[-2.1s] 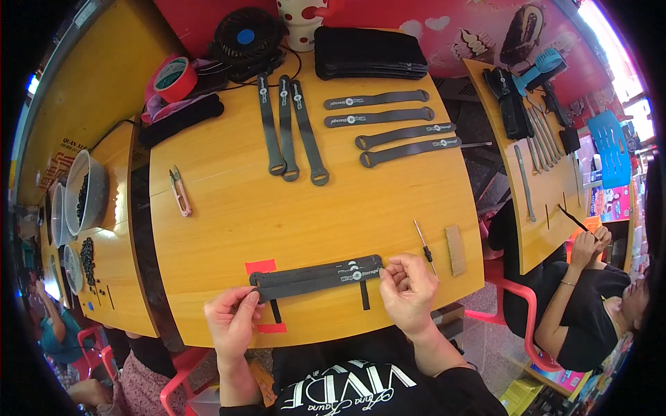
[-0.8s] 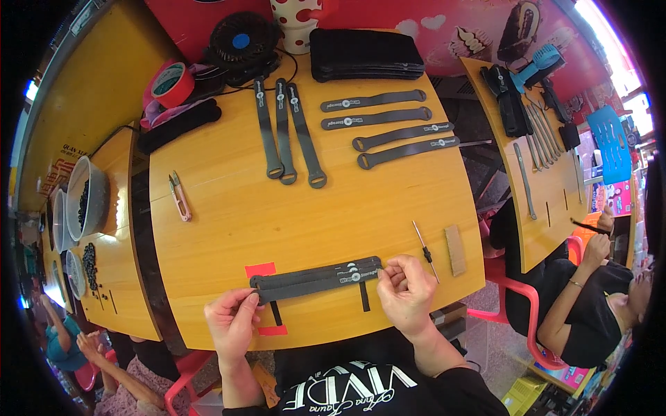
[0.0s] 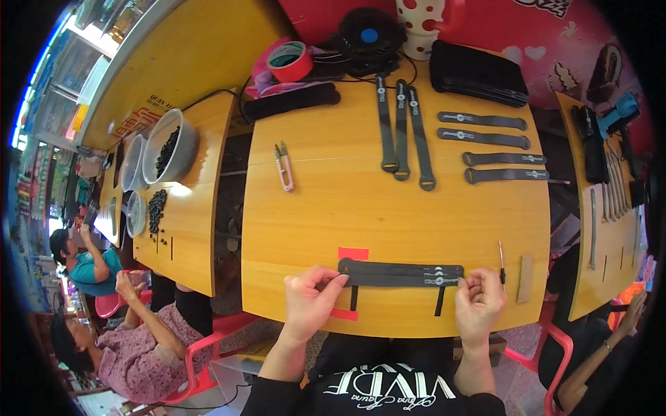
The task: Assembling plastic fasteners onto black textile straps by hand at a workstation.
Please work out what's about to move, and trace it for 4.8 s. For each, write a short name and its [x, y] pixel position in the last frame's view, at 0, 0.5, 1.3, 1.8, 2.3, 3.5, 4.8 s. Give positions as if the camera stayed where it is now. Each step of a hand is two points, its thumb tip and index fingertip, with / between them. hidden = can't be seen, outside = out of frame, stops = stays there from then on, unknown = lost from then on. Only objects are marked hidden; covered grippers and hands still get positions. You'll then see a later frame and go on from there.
dark gray logo strap: [402, 281] [401, 279] [403, 279] [402, 279] [402, 279] [399, 263] [399, 263]
dark gray logo strap: [385, 124] [385, 124] [385, 124] [385, 124] [385, 124] [385, 124] [354, 115]
left hand: [341, 276]/[340, 278] [339, 273]/[337, 277] [340, 272]/[335, 278] [338, 271]/[333, 279] [339, 275]/[335, 280] [364, 316]/[344, 260] [341, 144]/[334, 140]
right hand: [462, 282]/[471, 274] [462, 282]/[470, 275] [464, 282]/[472, 275] [463, 282]/[471, 275] [464, 281]/[470, 275] [428, 303]/[456, 270] [443, 294]/[466, 273]

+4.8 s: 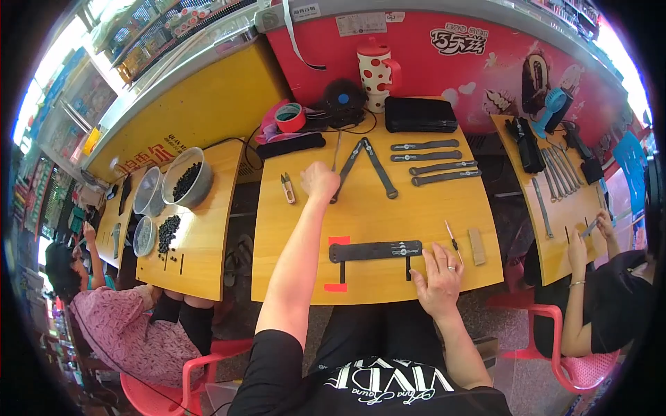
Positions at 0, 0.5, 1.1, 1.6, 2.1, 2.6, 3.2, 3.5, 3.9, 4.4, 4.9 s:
dark gray logo strap: [336, 154] [351, 206] [346, 200] [307, 204] [299, 221] [241, 214] [104, 306] [293, 262] [370, 302] [379, 271] [376, 262]
dark gray logo strap: [348, 167] [350, 224] [323, 215] [305, 221] [306, 235] [277, 254] [276, 260] [277, 254] stops
dark gray logo strap: [379, 168] hidden hidden hidden [378, 201] [370, 186] stops
left hand: [328, 176]/[323, 174] [347, 206]/[341, 203] [313, 203]/[308, 205] [280, 220]/[275, 221] [277, 247]/[272, 248] [253, 252]/[247, 254] [137, 307]/[136, 307] [276, 296]/[274, 293] [338, 304]/[339, 300] [334, 271]/[339, 269] [330, 271]/[332, 268]
right hand: [414, 273]/[428, 252] [406, 276]/[414, 255] [337, 226]/[331, 198] [360, 197]/[359, 197] [359, 193]/[357, 193] [358, 202]/[355, 198] [282, 268]/[283, 264] [307, 278]/[291, 257] [414, 312]/[410, 300] [428, 277]/[429, 268] [425, 268]/[424, 262]

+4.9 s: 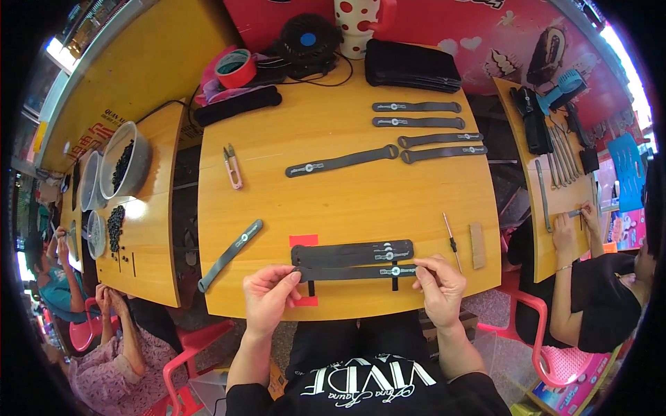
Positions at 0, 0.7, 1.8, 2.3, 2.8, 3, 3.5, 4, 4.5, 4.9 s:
right hand: [415, 271]/[415, 264] [417, 264]/[419, 262] [413, 263]/[424, 255] [413, 263]/[422, 256] [413, 263]/[422, 257] [414, 262]/[423, 257] stops

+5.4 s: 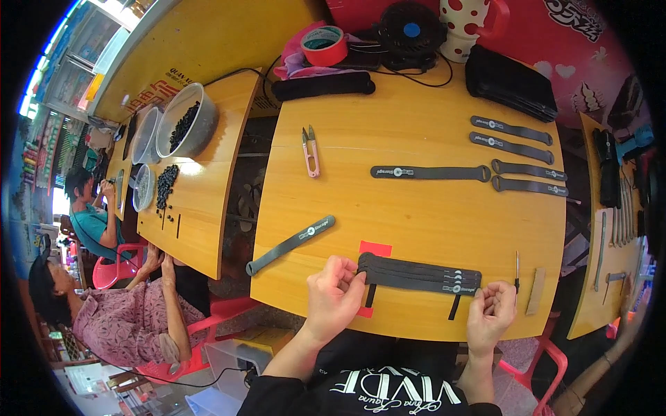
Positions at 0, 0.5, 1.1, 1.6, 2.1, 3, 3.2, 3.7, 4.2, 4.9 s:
dark gray logo strap: [289, 244] [289, 244] [289, 244] [289, 244] [289, 244] [314, 271] [402, 366] [418, 323] [422, 296] [418, 290]
left hand: [362, 274]/[355, 272] [359, 274]/[354, 278] [346, 271]/[347, 264] [383, 316]/[373, 253] [376, 296]/[370, 246] [304, 287]/[299, 287] [373, 364]/[368, 360] [365, 315]/[368, 315] [362, 287]/[365, 290] [355, 279]/[357, 285]
right hand: [481, 292]/[489, 288] [478, 291]/[487, 286] [480, 285]/[487, 279] [386, 307]/[410, 273] [445, 298]/[473, 272] [441, 332]/[470, 312] [429, 364]/[432, 357] [477, 324]/[479, 317] [478, 302]/[485, 294] [474, 296]/[483, 289]

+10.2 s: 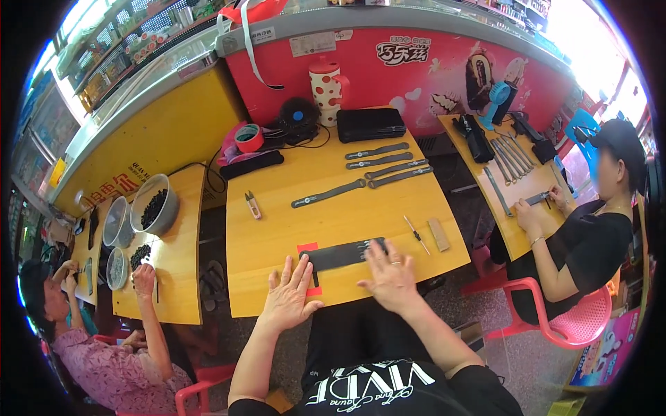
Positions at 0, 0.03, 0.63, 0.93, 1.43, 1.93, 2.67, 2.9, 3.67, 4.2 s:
dark gray logo strap: [329, 193] [329, 193] [331, 194] [323, 190] [323, 313] [356, 302] [348, 267] [349, 266] [349, 272] [348, 265]
left hand: [325, 304]/[307, 266] [324, 304]/[306, 266] [306, 207]/[301, 196] [297, 205]/[294, 204] [335, 316]/[329, 311] [311, 305]/[313, 303] [307, 280]/[307, 279] [305, 282]/[306, 280] unknown
right hand: [359, 284]/[369, 253] [367, 281]/[378, 251] [389, 273]/[398, 250] [388, 272]/[396, 251] [360, 327]/[358, 328] [408, 297]/[406, 300] [397, 262]/[401, 263] stops

